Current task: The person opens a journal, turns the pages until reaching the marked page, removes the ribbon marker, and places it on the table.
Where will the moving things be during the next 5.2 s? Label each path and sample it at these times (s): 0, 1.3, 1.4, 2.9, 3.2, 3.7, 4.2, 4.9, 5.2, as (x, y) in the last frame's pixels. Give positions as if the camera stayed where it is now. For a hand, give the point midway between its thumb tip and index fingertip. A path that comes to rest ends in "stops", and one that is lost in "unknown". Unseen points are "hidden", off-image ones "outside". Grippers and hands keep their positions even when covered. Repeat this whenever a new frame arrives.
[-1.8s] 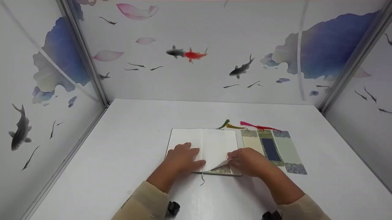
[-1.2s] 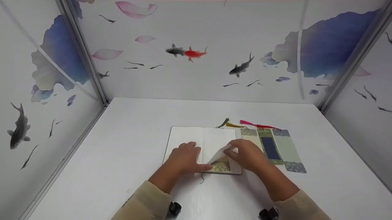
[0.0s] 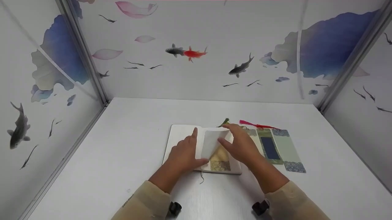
yellow bookmark with green tassel: (220, 155) (217, 150) (217, 151) (230, 149) (230, 147) (231, 149) (255, 136) (295, 143) (301, 147)
left hand: (205, 144) (204, 147) (204, 148) (200, 155) stops
right hand: (223, 133) (214, 140) (213, 141) (228, 142) (233, 142) (240, 139) (264, 129) (306, 137) (312, 141)

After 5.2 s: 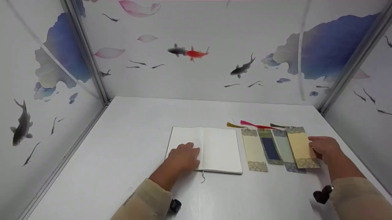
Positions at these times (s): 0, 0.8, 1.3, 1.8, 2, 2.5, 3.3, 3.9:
yellow bookmark with green tassel: (301, 147) (305, 151) (307, 153) stops
left hand: (201, 154) (200, 155) (200, 154) (201, 154) (201, 154) (201, 154) (193, 146) (183, 139)

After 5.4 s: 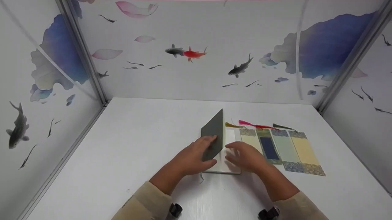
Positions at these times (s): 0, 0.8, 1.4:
left hand: (219, 148) (216, 150) (215, 157)
right hand: (228, 152) (233, 134) (226, 151)

